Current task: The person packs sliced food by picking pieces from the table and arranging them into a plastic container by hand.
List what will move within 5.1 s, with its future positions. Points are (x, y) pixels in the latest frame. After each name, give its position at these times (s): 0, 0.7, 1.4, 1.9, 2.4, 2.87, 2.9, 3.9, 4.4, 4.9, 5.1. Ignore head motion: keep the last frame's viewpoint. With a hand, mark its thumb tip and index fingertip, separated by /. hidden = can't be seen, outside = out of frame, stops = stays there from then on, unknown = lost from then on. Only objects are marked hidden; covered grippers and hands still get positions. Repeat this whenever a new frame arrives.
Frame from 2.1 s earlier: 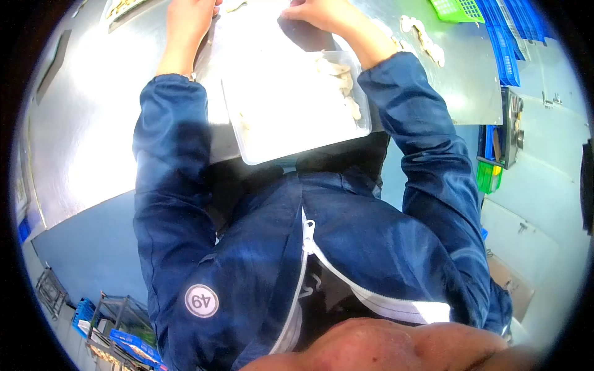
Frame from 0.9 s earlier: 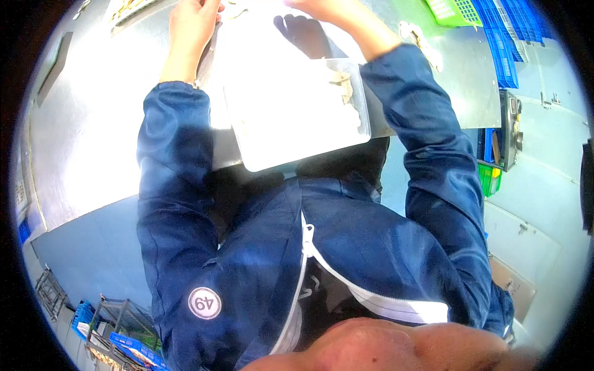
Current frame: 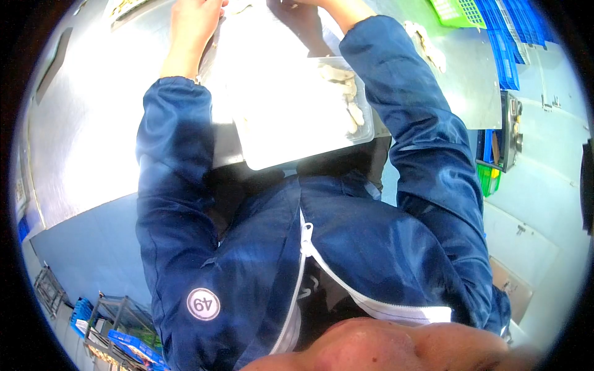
white food slice: (288, 4) (331, 68) (351, 80) (353, 114) hidden hidden hidden hidden hidden hidden hidden
right hand: outside (337, 66)/(336, 58) (368, 85)/(366, 75) (361, 109)/(367, 106) (338, 11)/(340, 10) outside outside (350, 93)/(353, 86) unknown

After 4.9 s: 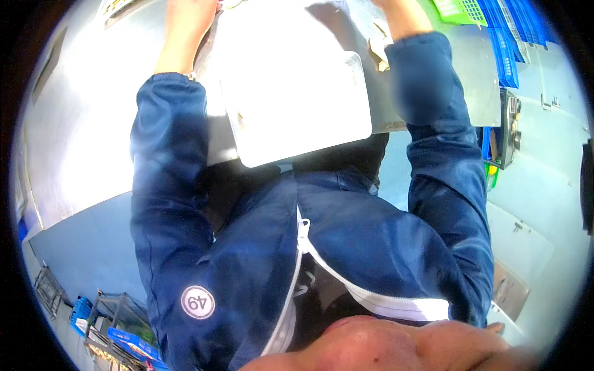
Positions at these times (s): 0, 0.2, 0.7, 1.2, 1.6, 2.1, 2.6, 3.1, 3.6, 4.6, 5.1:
long pale food slice: (233, 4) (233, 4) (233, 4) (239, 2) (245, 10) (302, 105) hidden hidden hidden hidden hidden
right hand: outside (292, 62)/(289, 59) (280, 119)/(282, 113) (250, 1)/outside (247, 4)/(253, 1) (310, 120)/(306, 111) (280, 48)/(279, 44) outside (279, 139)/(274, 132) unknown

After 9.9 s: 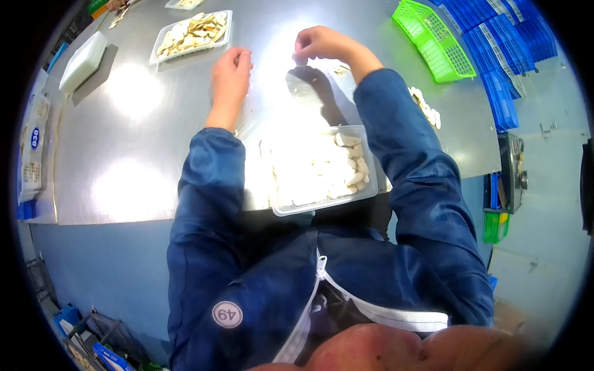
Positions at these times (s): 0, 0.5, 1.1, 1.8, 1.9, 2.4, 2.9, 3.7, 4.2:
clear plastic container of slices: (319, 169) (319, 169) (319, 169) (319, 169) (319, 169) (319, 169) (319, 169) (315, 174) (331, 154)
pale oval food slice: (300, 58) (415, 163) (411, 177) (385, 180) (377, 181) (366, 180) (362, 182) (359, 185) hidden
left hand: (247, 53)/(249, 54) (240, 52)/(243, 53) (228, 97)/(232, 97) (224, 159)/(227, 154) (228, 161)/(229, 155) (232, 161)/(231, 155) (233, 162)/(232, 155) (265, 174)/(259, 156) (270, 153)/(265, 137)
right hand: (295, 59)/(298, 54) (423, 157)/(417, 149) (424, 177)/(418, 169) (393, 179)/(390, 174) (386, 179)/(383, 174) (375, 178)/(374, 174) (372, 179)/(373, 174) (364, 178)/(368, 172) (386, 158)/(390, 153)

